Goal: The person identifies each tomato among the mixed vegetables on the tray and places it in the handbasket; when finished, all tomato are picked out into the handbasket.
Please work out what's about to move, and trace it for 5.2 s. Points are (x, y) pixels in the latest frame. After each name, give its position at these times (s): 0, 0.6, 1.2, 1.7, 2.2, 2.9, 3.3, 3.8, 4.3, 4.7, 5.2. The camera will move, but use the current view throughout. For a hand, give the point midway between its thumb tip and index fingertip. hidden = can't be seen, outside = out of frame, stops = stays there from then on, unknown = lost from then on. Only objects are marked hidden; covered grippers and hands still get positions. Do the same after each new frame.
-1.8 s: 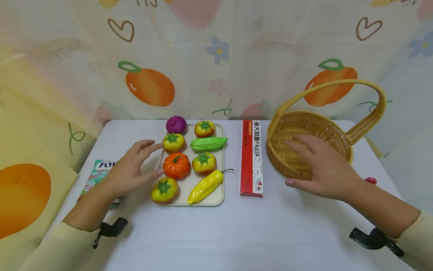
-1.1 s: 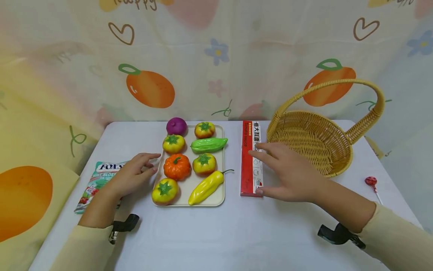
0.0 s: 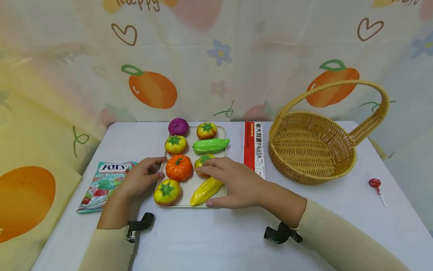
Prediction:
yellow-red tomato: (168, 192) (168, 192) (168, 192) (168, 192) (166, 194) (166, 194) (175, 194) (193, 201) (209, 204) (241, 189) (267, 180)
left hand: (163, 165) (162, 165) (161, 165) (161, 166) (161, 167) (160, 168) (160, 169) (159, 175) (158, 182) stops
right hand: (198, 187) (169, 195) (161, 196) (160, 196) (161, 195) (164, 194) (173, 195) (191, 202) (208, 205) (240, 191) (262, 179)

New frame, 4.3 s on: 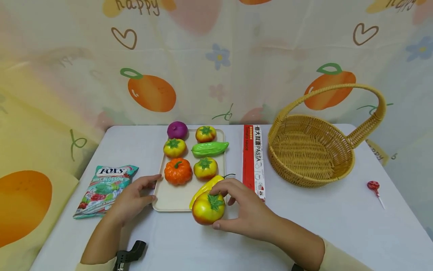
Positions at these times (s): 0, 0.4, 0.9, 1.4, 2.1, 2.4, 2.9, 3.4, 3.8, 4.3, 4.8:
yellow-red tomato: (208, 208) (240, 193) (266, 183) (288, 166) (304, 147) (302, 143) (297, 138) (293, 138) (292, 139) (287, 138) (286, 138)
right hand: (208, 209) (239, 195) (262, 182) (285, 165) (300, 146) (298, 140) (292, 135) (289, 135) (287, 136) (282, 135) (282, 134)

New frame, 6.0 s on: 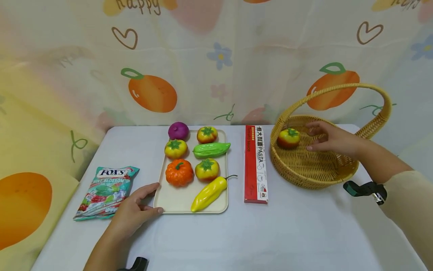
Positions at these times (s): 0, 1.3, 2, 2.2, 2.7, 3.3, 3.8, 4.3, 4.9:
right hand: (301, 136) (287, 165) (271, 169) (265, 170) (246, 166) (225, 163) (214, 163) (207, 163) (204, 165)

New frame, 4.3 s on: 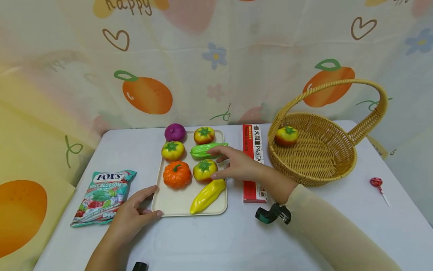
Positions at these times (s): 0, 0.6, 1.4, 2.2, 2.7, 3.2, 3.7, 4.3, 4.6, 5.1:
yellow-red tomato: (205, 171) (205, 171) (205, 172) (205, 171) (205, 170) (208, 167) (214, 165) (225, 164) (226, 165) (235, 169)
right hand: (205, 164) (202, 166) (200, 168) (200, 168) (201, 166) (204, 164) (210, 162) (221, 160) (223, 162) (231, 166)

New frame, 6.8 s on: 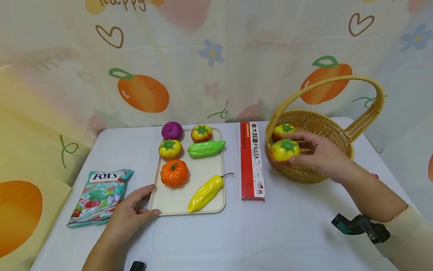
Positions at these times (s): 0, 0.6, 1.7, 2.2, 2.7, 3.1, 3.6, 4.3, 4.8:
yellow-red tomato: (285, 151) (304, 135) (312, 130) (309, 134) stops
right hand: (281, 149) (300, 131) (307, 124) (305, 129) (304, 129) (304, 129) (306, 126) (308, 126) (301, 133)

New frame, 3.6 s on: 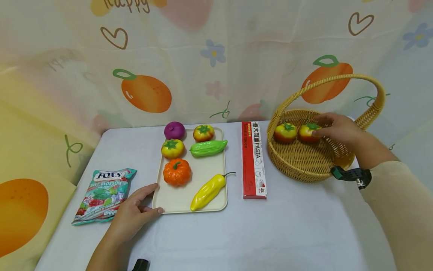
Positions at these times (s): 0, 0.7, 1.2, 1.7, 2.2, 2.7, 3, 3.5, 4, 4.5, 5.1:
right hand: (308, 125) (310, 125) (303, 132) (293, 144) (274, 160) (259, 160) (251, 159) (237, 157) (226, 157) (216, 156) (204, 151)

